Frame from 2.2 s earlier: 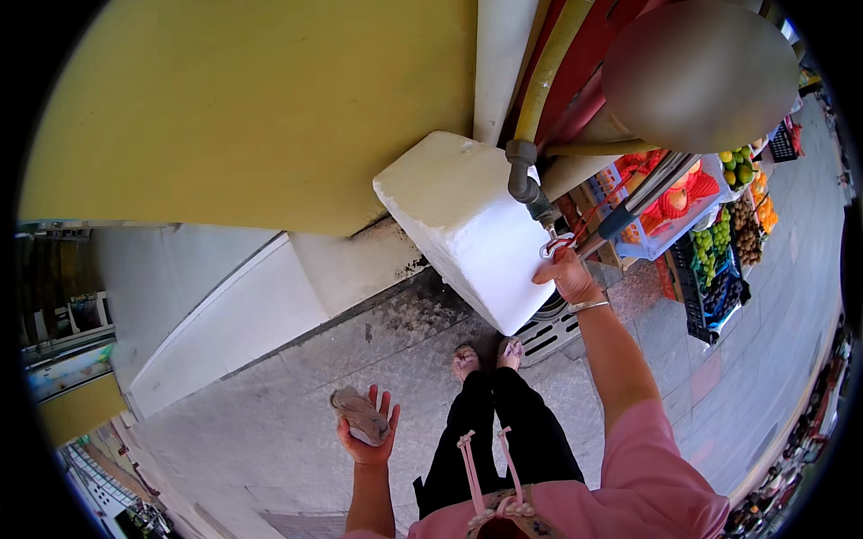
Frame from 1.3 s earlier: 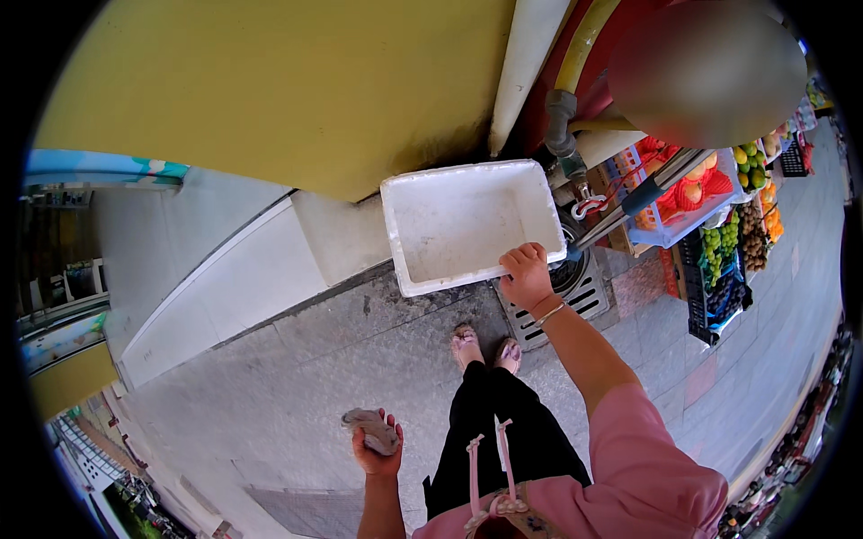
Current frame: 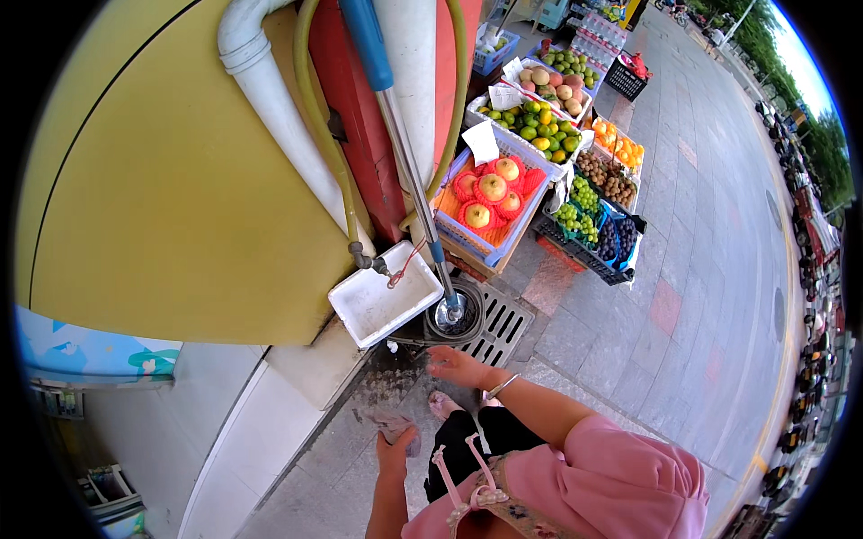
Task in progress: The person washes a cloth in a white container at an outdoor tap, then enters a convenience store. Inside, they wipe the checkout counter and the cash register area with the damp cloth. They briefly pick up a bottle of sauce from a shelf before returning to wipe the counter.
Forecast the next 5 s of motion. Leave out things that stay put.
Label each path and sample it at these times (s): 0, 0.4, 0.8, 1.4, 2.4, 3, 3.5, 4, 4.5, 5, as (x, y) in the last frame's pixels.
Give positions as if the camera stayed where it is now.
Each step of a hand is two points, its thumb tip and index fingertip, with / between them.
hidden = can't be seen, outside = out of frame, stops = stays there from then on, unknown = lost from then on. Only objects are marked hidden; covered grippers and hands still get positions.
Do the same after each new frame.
grey cloth with red logo: (395, 430) (499, 401) (615, 403) (709, 341) (749, 218) (734, 166) (709, 124) (690, 87) (651, 48) (623, 25)
plain grey cloth: (395, 430) (497, 401) (614, 403) (708, 338) (734, 204) (722, 145) (700, 110) (684, 78) (634, 41) (603, 26)
left hand: (412, 433)/(396, 420) (514, 420)/(502, 400) (613, 416)/(612, 399) (717, 342)/(705, 336) (738, 204)/(735, 201) (727, 149)/(724, 144) (704, 109)/(699, 110) (677, 75)/(673, 76) (635, 39)/(629, 38) (601, 23)/(597, 24)
right hand: (426, 371)/(428, 350) (510, 403)/(496, 392) (631, 387)/(614, 386) (718, 349)/(713, 341) (759, 229)/(754, 223) (744, 175)/(735, 175) (713, 130)/(708, 126) (696, 88)/(692, 80) (658, 51)/(654, 45) (622, 14)/(620, 16)

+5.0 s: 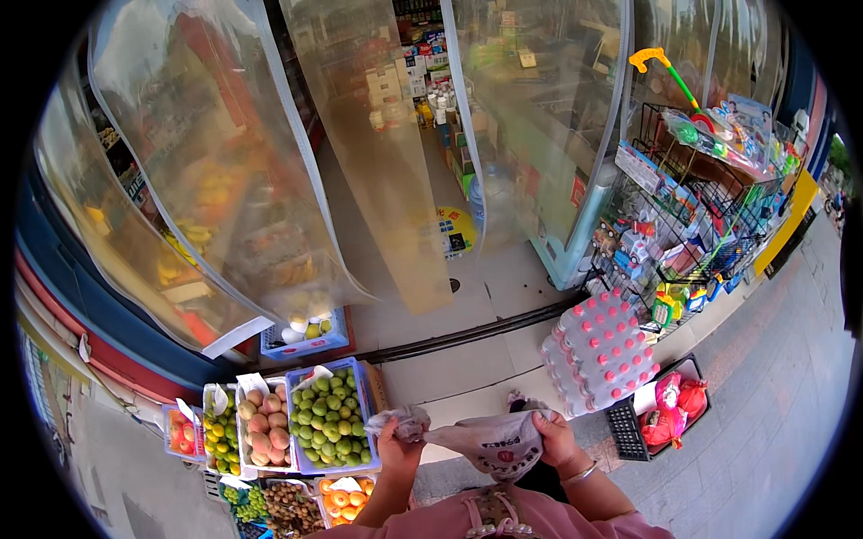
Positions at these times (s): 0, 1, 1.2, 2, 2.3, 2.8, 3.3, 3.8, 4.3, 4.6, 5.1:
grey cloth with red logo: (496, 443) (447, 212) (423, 171) (392, 109) (370, 111) (353, 82) (341, 74) (373, 62) (409, 49) (434, 45) (474, 42)
plain grey cloth: (402, 423) (417, 168) (357, 154) (310, 129) (349, 105) (346, 83) (339, 73) (370, 62) (403, 49) (428, 43) (468, 39)
left hand: (395, 416)/(400, 409) (431, 172)/(414, 161) (371, 149)/(360, 149) (305, 128)/(316, 128) (348, 104)/(347, 105) (347, 84)/(349, 82) (350, 67)/(353, 67) (379, 63)/(382, 64) (406, 48)/(411, 45) (427, 37)/(435, 39) (466, 36)/(473, 37)
right hand: (536, 413)/(518, 416) (448, 206)/(438, 208) (431, 160)/(415, 168) (399, 102)/(384, 110) (370, 109)/(364, 113) (351, 83)/(350, 83) (345, 76)/(340, 77) (375, 59)/(375, 60) (412, 48)/(414, 49) (432, 48)/(437, 49) (470, 44)/(473, 45)

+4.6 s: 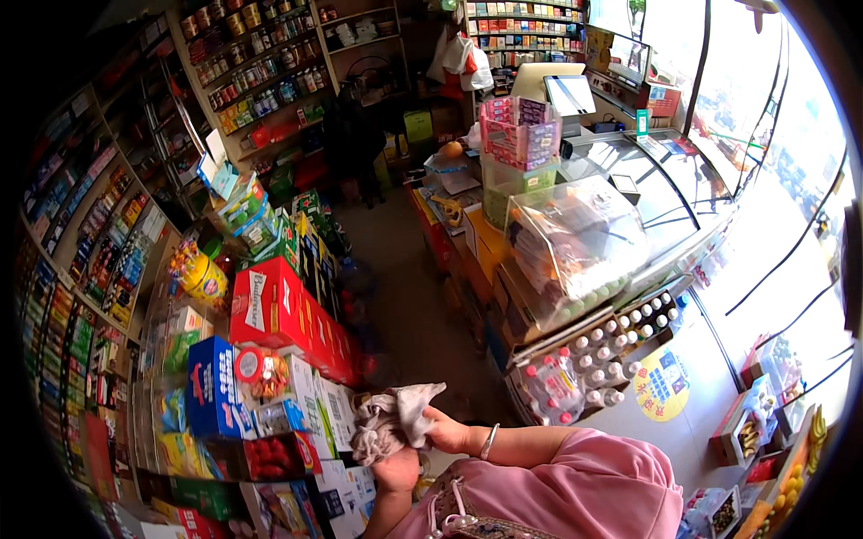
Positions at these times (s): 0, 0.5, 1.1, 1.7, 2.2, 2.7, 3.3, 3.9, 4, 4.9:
grey cloth with red logo: (409, 411) (372, 280) (366, 173) (415, 117) (448, 138) (428, 107) (435, 104) (508, 109) (519, 113) (552, 115)
plain grey cloth: (378, 434) (346, 294) (345, 187) (369, 153) (406, 120) (414, 117) (417, 109) (430, 106) (432, 104) (476, 104)
left hand: (365, 435)/(378, 404) (351, 291)/(348, 275) (343, 181)/(358, 178) (362, 149)/(371, 149) (405, 124)/(410, 120) (413, 120)/(418, 117) (416, 103)/(422, 110) (428, 101)/(433, 105) (431, 99)/(436, 104) (477, 100)/(481, 106)
right hand: (407, 421)/(394, 408) (372, 296)/(366, 292) (369, 173)/(361, 168) (405, 116)/(412, 110) (464, 136)/(461, 128) (438, 107)/(439, 102) (445, 104)/(451, 99) (510, 104)/(515, 108) (523, 108)/(528, 110) (548, 110)/(553, 113)

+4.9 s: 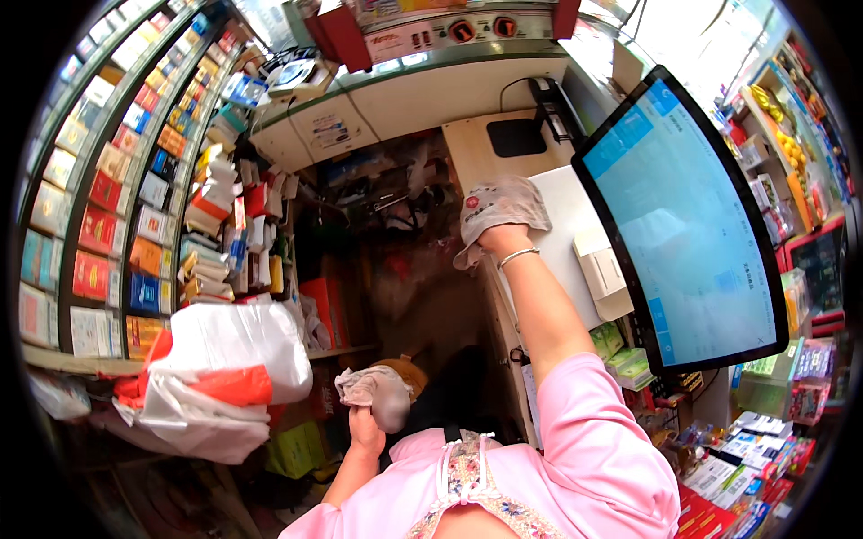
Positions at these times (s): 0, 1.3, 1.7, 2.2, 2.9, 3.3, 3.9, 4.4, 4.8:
grey cloth with red logo: (500, 213) (541, 287) (581, 186) (497, 182) (553, 190) (525, 196) (518, 203) (603, 192) (556, 247)
plain grey cloth: (375, 393) (411, 199) (399, 211) (428, 165) (496, 169) stops
left hand: (363, 388)/(370, 374) (404, 187)/(417, 191) (394, 199)/(405, 205) (427, 161)/(435, 167) (498, 182)/(505, 174) stops
right hand: (480, 213)/(488, 203) (510, 276)/(536, 264) (571, 176)/(588, 171) (494, 175)/(509, 164) (559, 180)/(571, 178) (522, 193)/(546, 181) (516, 191)/(541, 187) (601, 182)/(619, 186) (551, 238)/(576, 232)

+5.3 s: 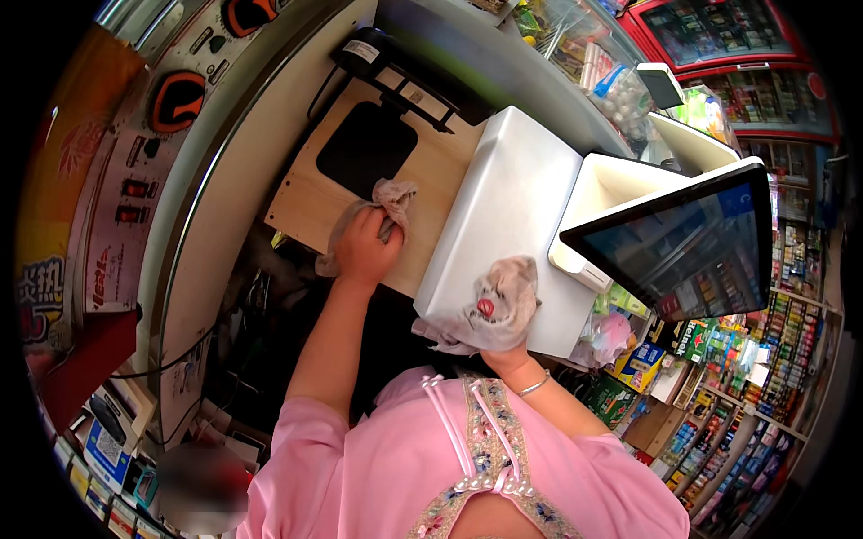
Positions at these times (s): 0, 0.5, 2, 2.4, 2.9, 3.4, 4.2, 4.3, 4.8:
grey cloth with red logo: (492, 307) (529, 302) (505, 292) (505, 293) (501, 294) stops
plain grey cloth: (382, 210) (380, 211) (439, 225) (443, 220) (462, 186) (466, 170) (462, 172) (459, 185) (462, 185)
left hand: (396, 224)/(389, 212) (398, 224)/(391, 211) (448, 238)/(452, 231) (452, 232)/(454, 227) (459, 211)/(463, 207) (467, 194)/(470, 188) (462, 189)/(463, 184) (462, 195)/(463, 192) (461, 195)/(464, 193)
right hand: (468, 304)/(495, 275) (550, 276)/(522, 267) (511, 297)/(516, 290) stops

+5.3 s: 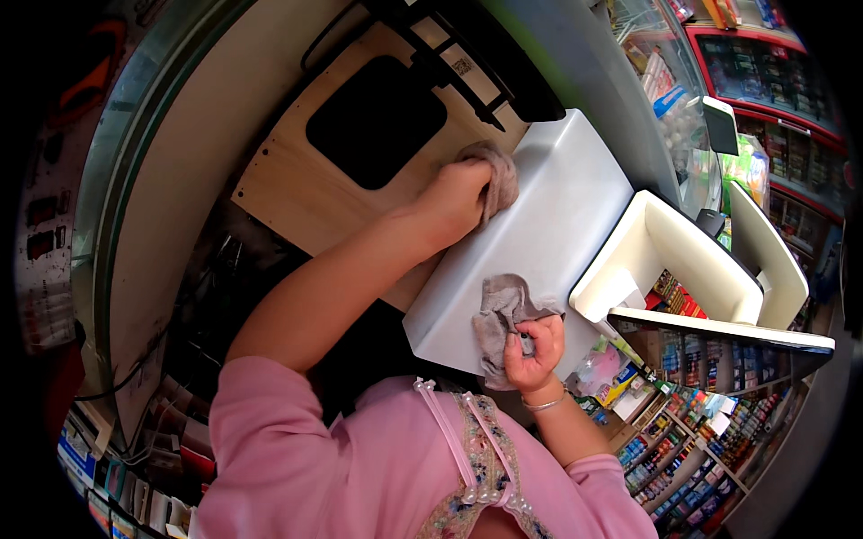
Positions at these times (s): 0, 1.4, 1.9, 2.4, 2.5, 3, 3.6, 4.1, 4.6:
grey cloth with red logo: (503, 321) (498, 321) (366, 196) (387, 188) (387, 188) (387, 188) (387, 188) hidden hidden
plain grey cloth: (494, 175) (331, 310) (302, 356) (389, 382) (430, 397) (576, 451) (600, 455) (588, 465) (584, 474)
left hand: (491, 196)/(493, 194) (311, 319)/(331, 313) (296, 379)/(310, 342) (374, 393)/(403, 355) (416, 423)/(434, 370) (553, 451)/(568, 429) (583, 459)/(591, 450) (585, 464)/(586, 455) (595, 476)/(587, 474)
right hand: (513, 334)/(520, 327) (507, 321)/(514, 314) (427, 250)/(439, 212) (454, 402)/(428, 377) (488, 413)/(466, 394) (551, 494)/(566, 499) (565, 490)/(576, 491) (593, 468)/(595, 467) (572, 479)/(573, 477)

